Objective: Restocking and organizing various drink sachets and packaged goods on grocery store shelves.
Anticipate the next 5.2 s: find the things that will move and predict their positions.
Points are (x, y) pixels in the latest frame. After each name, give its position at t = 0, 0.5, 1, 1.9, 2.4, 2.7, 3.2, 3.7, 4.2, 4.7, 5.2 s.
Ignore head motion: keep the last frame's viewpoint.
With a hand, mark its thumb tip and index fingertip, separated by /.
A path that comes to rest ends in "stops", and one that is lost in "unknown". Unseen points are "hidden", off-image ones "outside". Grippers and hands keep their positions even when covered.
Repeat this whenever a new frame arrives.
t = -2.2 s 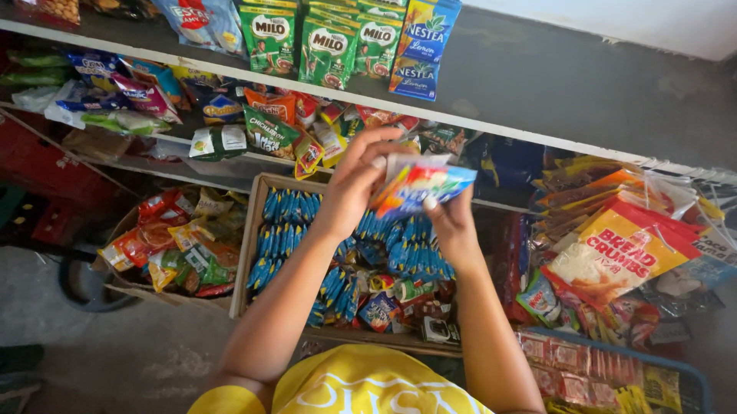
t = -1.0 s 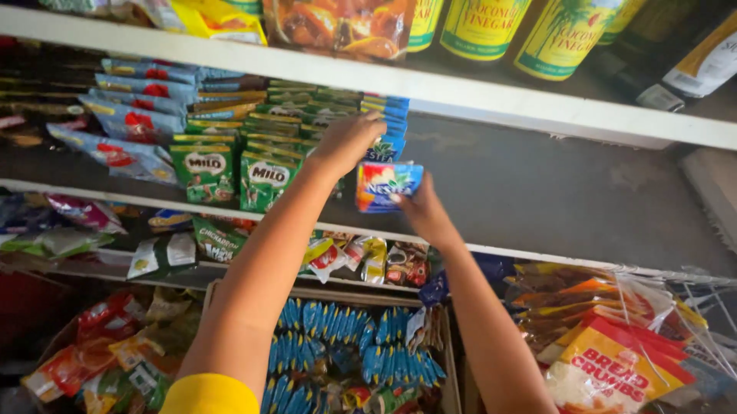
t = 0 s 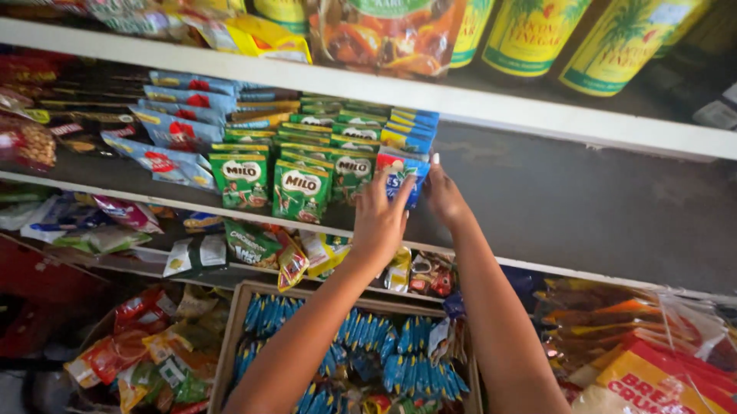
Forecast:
Nestea lemon sachet with white edge: hidden hidden hidden (426, 363) (420, 354) (421, 361) (387, 338) (368, 271) (401, 199) (366, 207) (366, 207)
left hand: (403, 210)/(401, 171) (406, 207)/(412, 164) (399, 212)/(396, 159) (376, 385)/(380, 361) (386, 378)/(391, 339) (408, 366)/(417, 336) (384, 333)/(386, 316) (386, 279)/(379, 250) (393, 208)/(380, 192) (385, 221)/(371, 198) (400, 392)/(403, 368)
right hand: (439, 158)/(432, 150) (434, 119)/(420, 119) (457, 148)/(452, 142) (444, 393)/(449, 394) (439, 359)/(437, 369) (454, 349)/(449, 359) (406, 353)/(418, 318) (410, 281)/(414, 250) (429, 210)/(435, 189) (470, 227)/(474, 215) (431, 352)/(445, 359)

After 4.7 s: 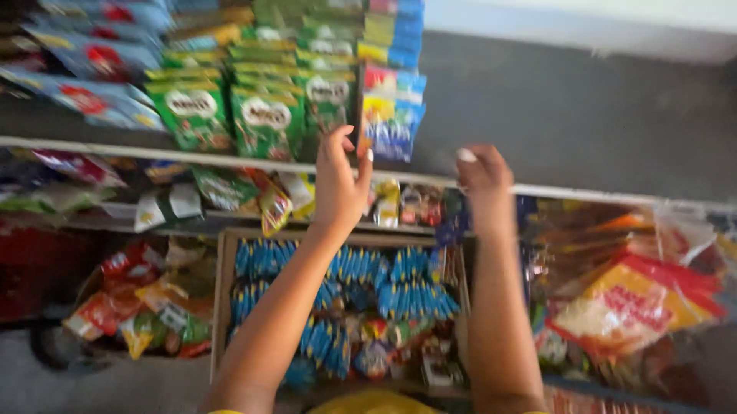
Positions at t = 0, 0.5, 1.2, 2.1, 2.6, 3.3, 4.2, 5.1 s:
yellow and blue Nestea lemon sachet bunch: hidden (425, 284) (396, 265) (321, 129) (319, 137) (319, 133) hidden hidden
red and blue Nestea apple sachet: (373, 359) (373, 359) (373, 359) (373, 359) (373, 359) (373, 359) (373, 359) (363, 404)
left hand: (371, 160)/(353, 134) (397, 331)/(398, 309) (382, 273)/(379, 248) (320, 215)/(292, 176) (338, 190)/(325, 160) (331, 189)/(324, 154) (292, 385)/(290, 365) outside/(327, 404)
right hand: (467, 161)/(471, 147) (423, 289)/(437, 294) (411, 282)/(410, 262) (332, 134)/(320, 81) (391, 122)/(401, 77) (441, 161)/(464, 122) (440, 345)/(448, 328) (372, 393)/(376, 389)

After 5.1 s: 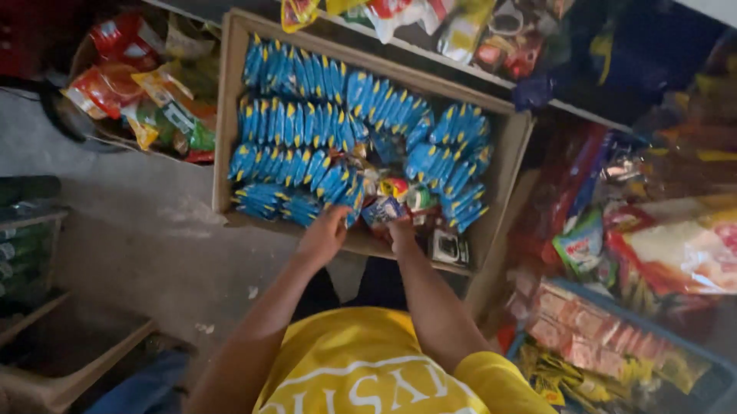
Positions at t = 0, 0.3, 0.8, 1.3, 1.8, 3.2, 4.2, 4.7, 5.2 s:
red and blue Nestea apple sachet: (383, 213) (388, 200) (338, 176) (319, 204) (311, 199) (290, 194) stops
red and blue Nestea apple sachet bunch: hidden hidden (386, 155) (377, 154) (360, 151) outside hidden hidden hidden
blue Bear Brand milk sachet strip: (444, 178) (444, 178) (444, 178) (444, 178) (444, 178) (444, 178) (444, 178) (444, 178) (460, 161)
left hand: (342, 222)/(347, 203) (346, 217)/(349, 199) (334, 184)/(334, 181) (310, 210)/(308, 207) (300, 185)/(305, 177) outside outside (350, 177)/(350, 152) (398, 197)/(397, 163)
right hand: (392, 202)/(396, 199) (395, 209)/(396, 206) (384, 185)/(386, 186) (381, 141)/(393, 138) (397, 144)/(382, 140) outside outside (451, 199)/(457, 203) (495, 192)/(501, 171)

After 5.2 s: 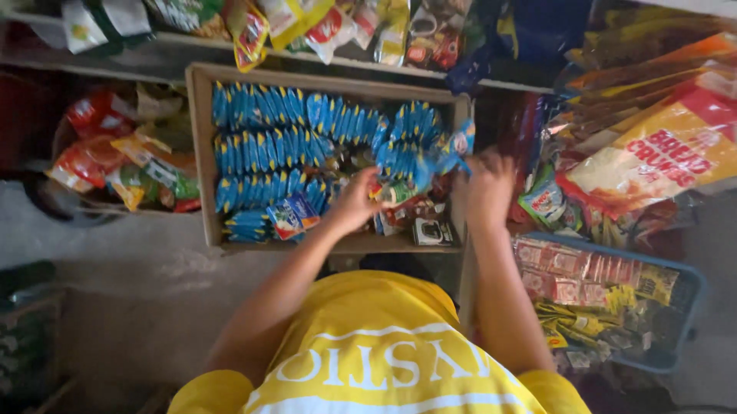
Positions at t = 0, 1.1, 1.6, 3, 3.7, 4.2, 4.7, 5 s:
blue Bear Brand milk sachet strip: (428, 159) (361, 205) (402, 207) (510, 141) (496, 141) (609, 149) (510, 151) (477, 133)
left hand: (386, 204)/(378, 175) (319, 196)/(347, 138) (349, 202)/(384, 124) (404, 76)/(394, 32) (415, 209)/(392, 62) (395, 64)/(399, 29) (435, 233)/(423, 31) (445, 164)/(431, 24)
right hand: (465, 177)/(465, 158) (554, 214)/(461, 129) (426, 248)/(401, 178) (647, 217)/(720, 119) (512, 162)/(595, 27) outside (516, 162)/(632, 23) (467, 207)/(584, 20)

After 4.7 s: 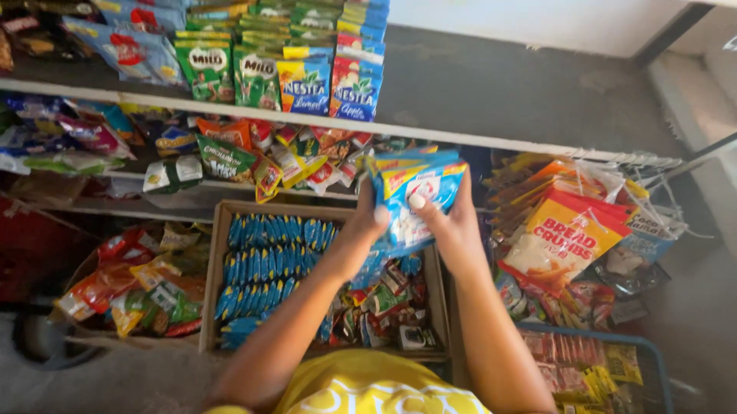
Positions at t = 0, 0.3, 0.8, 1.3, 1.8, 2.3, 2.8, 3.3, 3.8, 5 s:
blue Bear Brand milk sachet strip: (415, 201) (404, 201) (460, 190) (451, 213) (460, 204) (451, 211) (472, 186) (436, 223) (453, 206) (450, 69)
left hand: (383, 211)/(376, 167) (387, 200)/(379, 166) (393, 245)/(384, 206) (395, 167)/(406, 160) (444, 220)/(409, 145) (449, 234)/(410, 146) (376, 262)/(363, 208) (365, 192)/(372, 178) (385, 270)/(376, 192) outside/(430, 14)
right hand: (413, 198)/(441, 158) (402, 227)/(431, 160) (467, 221)/(478, 147) (462, 250)/(465, 193) (453, 247)/(466, 190) (456, 249)/(446, 191) (514, 219)/(491, 177) (484, 246)/(462, 215) (501, 218)/(486, 212) (455, 85)/(483, 26)

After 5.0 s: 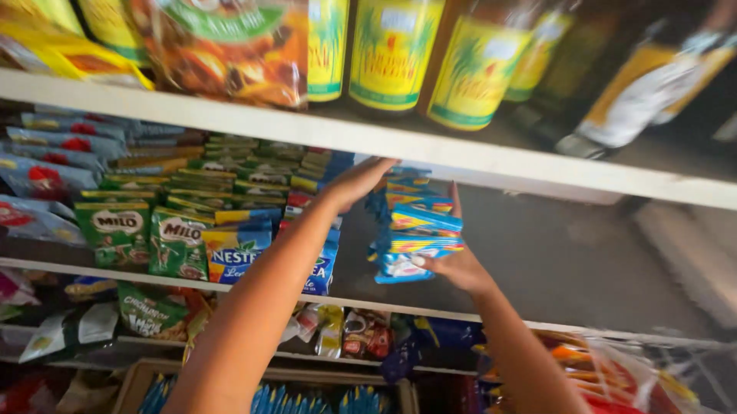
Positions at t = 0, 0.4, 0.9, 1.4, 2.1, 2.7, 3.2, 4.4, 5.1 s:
blue Bear Brand milk sachet strip: (415, 230) (396, 212) (379, 187) (379, 194) (354, 211) stops
blue Bear Brand milk sachet strip: hidden hidden hidden hidden hidden (385, 408) (376, 411) (368, 402) (362, 402)
left hand: (392, 150)/(401, 158) (412, 161)/(392, 151) (404, 230)/(396, 186) (392, 260)/(389, 222) (348, 397)/(357, 352) outside outside (335, 391)/(344, 369) (308, 377)/(319, 353)
right hand: (418, 256)/(453, 183) (398, 242)/(420, 177) (398, 216)/(394, 194) (414, 163)/(402, 162) (447, 236)/(431, 228) outside outside outside/(394, 366) (375, 388)/(409, 356)

